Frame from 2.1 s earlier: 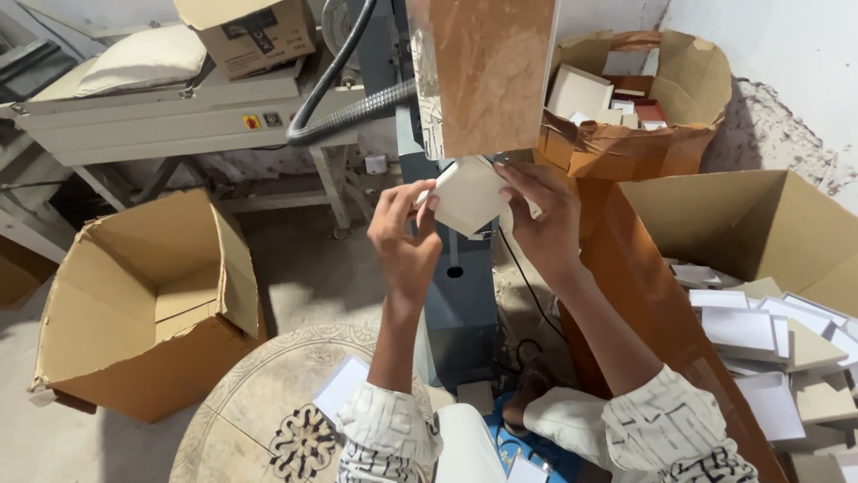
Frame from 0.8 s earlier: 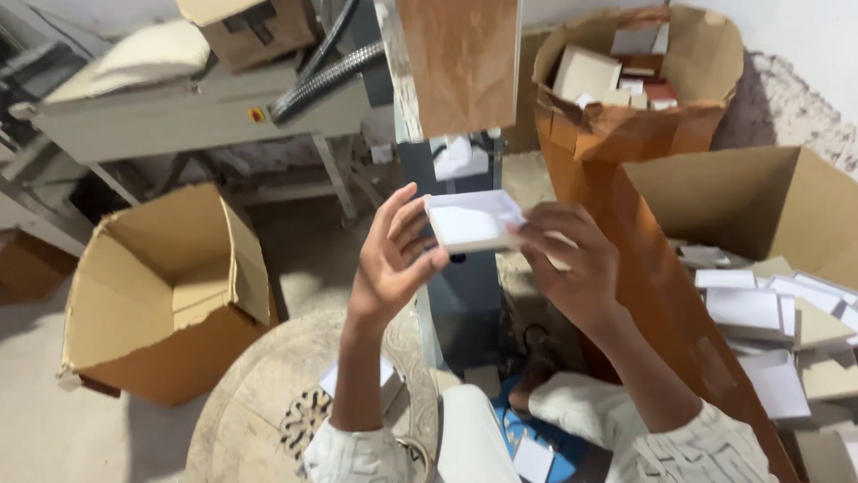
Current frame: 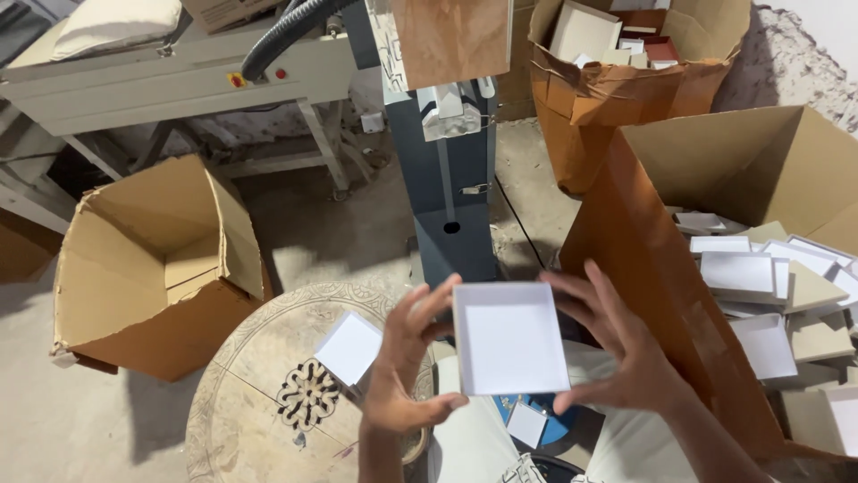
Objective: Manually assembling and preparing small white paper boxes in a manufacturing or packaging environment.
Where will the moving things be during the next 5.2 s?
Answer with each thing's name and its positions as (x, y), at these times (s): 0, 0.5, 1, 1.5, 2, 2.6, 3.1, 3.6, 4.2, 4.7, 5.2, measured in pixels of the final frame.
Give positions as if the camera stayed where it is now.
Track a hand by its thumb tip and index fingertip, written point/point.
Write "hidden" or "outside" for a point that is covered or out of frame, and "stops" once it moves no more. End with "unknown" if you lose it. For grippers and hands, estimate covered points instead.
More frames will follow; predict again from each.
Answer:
shallow white-lined paper box: (509, 338) (814, 254) (776, 246) stops
shallow white-lined paper box: (349, 347) (349, 347) (349, 347) (349, 347) (349, 347) (349, 347) (351, 347) (451, 282) (459, 152) (457, 142) (460, 150)
left hand: (465, 399)/(422, 284) (382, 356)/(366, 350) (384, 370)/(370, 354) (383, 373)/(373, 358) (379, 370)/(371, 356) (377, 371)/(367, 359) (366, 370)/(365, 361) (406, 282)/(405, 274) (419, 141)/(425, 115) (426, 140)/(437, 116) (411, 143)/(411, 122)
right hand: (566, 408)/(591, 264) (664, 398)/(683, 367) (679, 381)/(644, 358) (767, 353)/(707, 333) (822, 353)/(764, 331) (700, 248)/(602, 217) (706, 403)/(643, 382) (495, 287)/(488, 243) (502, 144)/(489, 112) (494, 141)/(484, 111) (499, 140)/(480, 109)

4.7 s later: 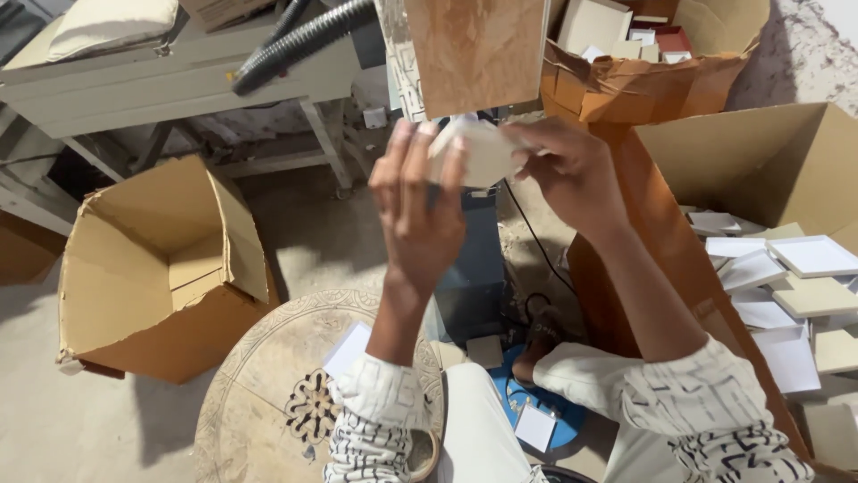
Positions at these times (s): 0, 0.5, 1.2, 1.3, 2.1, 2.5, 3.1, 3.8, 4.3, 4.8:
shallow white-lined paper box: (472, 153) (474, 162) (473, 176) (477, 166) (468, 155) (474, 165) (481, 208) (541, 336) outside hidden
shallow white-lined paper box: (347, 352) (347, 352) (347, 352) (347, 352) (347, 352) (347, 352) (347, 352) (347, 352) (365, 369) (361, 360)
left hand: (443, 165)/(457, 140) (424, 165)/(424, 143) (447, 173)/(443, 148) (443, 169)/(441, 148) (444, 166)/(454, 148) (427, 161)/(429, 137) (458, 243)/(410, 170) (504, 430)/(447, 280) (386, 396)/(382, 390) (378, 391)/(376, 380)
right hand: (517, 160)/(506, 127) (523, 159)/(503, 127) (496, 160)/(489, 131) (498, 148)/(504, 110) (509, 168)/(511, 123) (514, 151)/(526, 108) (523, 227)/(523, 194) (592, 413)/(607, 256) (810, 421)/outside (607, 358)/(614, 322)

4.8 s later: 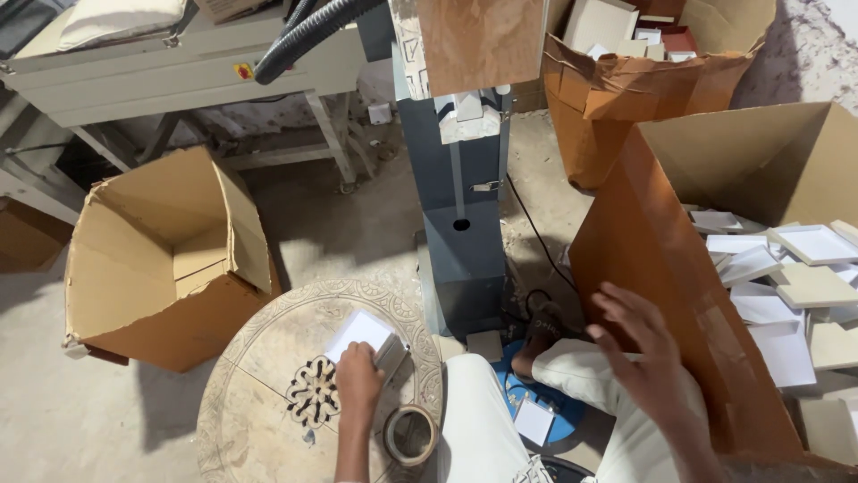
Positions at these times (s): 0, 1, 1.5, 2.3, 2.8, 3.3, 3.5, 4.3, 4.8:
shallow white-lined paper box: (359, 338) (464, 132) (463, 131) (473, 126) (471, 141) (478, 259) (462, 335) stops
shallow white-lined paper box: hidden (341, 306) (341, 306) (341, 306) (341, 306) (341, 306) (341, 306) (420, 316) (465, 64)
left hand: (375, 368)/(373, 358) (418, 134)/(426, 109) (418, 141)/(422, 116) (434, 137)/(441, 110) (427, 143)/(423, 115) (445, 152)/(437, 138) (415, 197)/(412, 190) (392, 328)/(393, 321) (430, 129)/(430, 101)
right hand: (594, 332)/(602, 297) (506, 136)/(495, 100) (513, 127)/(516, 91) (505, 125)/(514, 82) (507, 131)/(505, 101) (508, 135)/(504, 100) (551, 148)/(546, 119) (516, 257)/(506, 227) (506, 131)/(505, 93)

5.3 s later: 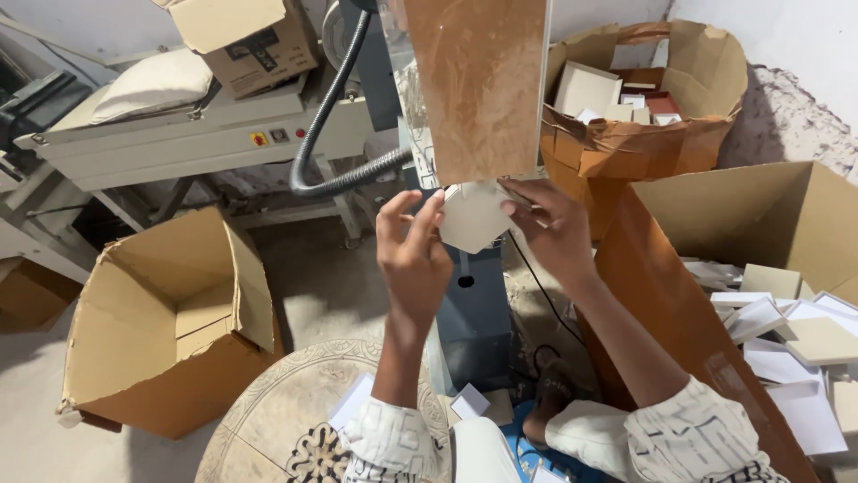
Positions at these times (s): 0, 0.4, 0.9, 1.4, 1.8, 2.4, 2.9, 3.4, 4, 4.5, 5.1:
shallow white-lined paper box: (475, 216) (471, 220) (474, 219) (474, 217) (469, 221) (477, 220) (479, 215) (477, 214) (474, 219) (515, 317) (581, 446)
left hand: (431, 213)/(441, 191) (426, 220)/(430, 196) (433, 216)/(438, 194) (432, 212)/(435, 192) (427, 217)/(436, 192) (431, 213)/(438, 194) (429, 220)/(431, 197) (432, 221)/(436, 193) (431, 221)/(431, 196) (492, 377)/(447, 262) outside/(492, 383)
right hand: (508, 206)/(505, 179) (516, 207)/(505, 176) (517, 208)/(516, 184) (510, 208)/(503, 179) (511, 207)/(502, 186) (517, 202)/(513, 174) (514, 204)/(506, 181) (505, 207)/(507, 176) (512, 213)/(509, 185) (553, 344)/(540, 338) outside/(592, 373)

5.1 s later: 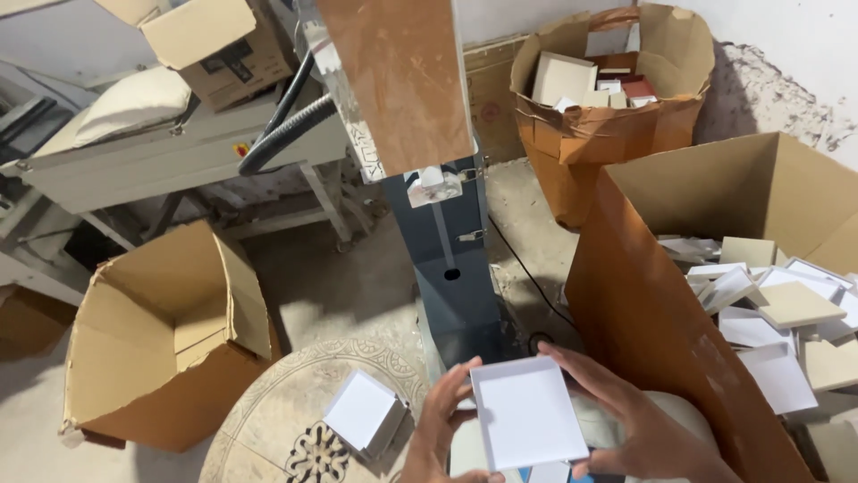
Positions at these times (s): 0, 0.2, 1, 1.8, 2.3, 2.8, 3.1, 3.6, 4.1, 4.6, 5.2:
shallow white-lined paper box: (528, 412) (540, 432) (589, 379) (796, 329) stops
shallow white-lined paper box: (359, 409) (359, 409) (359, 409) (366, 402) (361, 391) (456, 299) (417, 200) stops
left hand: (499, 474)/(456, 365) (477, 471)/(469, 386) (466, 416)/(440, 364) (383, 420)/(374, 408) (374, 408)/(370, 405) (434, 295)/(423, 282) (383, 204)/(374, 182) (377, 209)/(377, 187) (370, 217)/(370, 186) (375, 210)/(380, 183) (375, 200)/(371, 181)
right hand: (572, 476)/(549, 346) (586, 481)/(559, 371) (630, 432)/(636, 370) (656, 383)/(686, 348) (647, 389)/(656, 356) (483, 305)/(484, 255) (446, 194)/(451, 163) (448, 194)/(445, 168) (452, 191)/(442, 164) (453, 202)/(447, 179) (447, 187)/(438, 163)

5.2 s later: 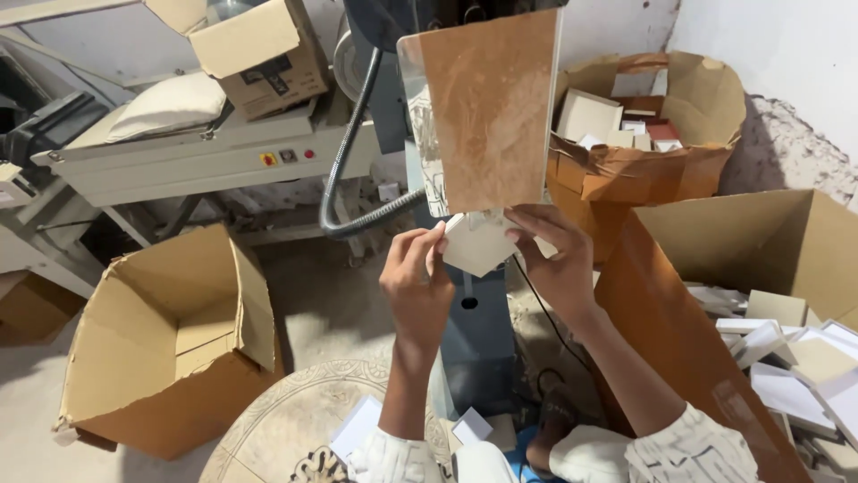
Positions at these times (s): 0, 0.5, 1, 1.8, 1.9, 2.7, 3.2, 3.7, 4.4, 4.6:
shallow white-lined paper box: (479, 241) (473, 245) (479, 245) outside outside outside (825, 364) stops
shallow white-lined paper box: (355, 428) (355, 428) (355, 428) (355, 428) (355, 428) (355, 428) (379, 429) (435, 443) (514, 353) (493, 274)
left hand: (439, 241)/(439, 222) (428, 250)/(434, 228) (437, 252)/(434, 232) outside/(489, 426) outside/(493, 432) (433, 462)/(413, 436) (389, 465)/(392, 454) (410, 469)/(413, 454) (486, 370)/(480, 351) (460, 286)/(458, 263)
right hand: (510, 233)/(505, 209) (508, 237)/(509, 209) (510, 242)/(512, 214) outside/(631, 383) outside/(647, 398) (803, 482)/outside unknown

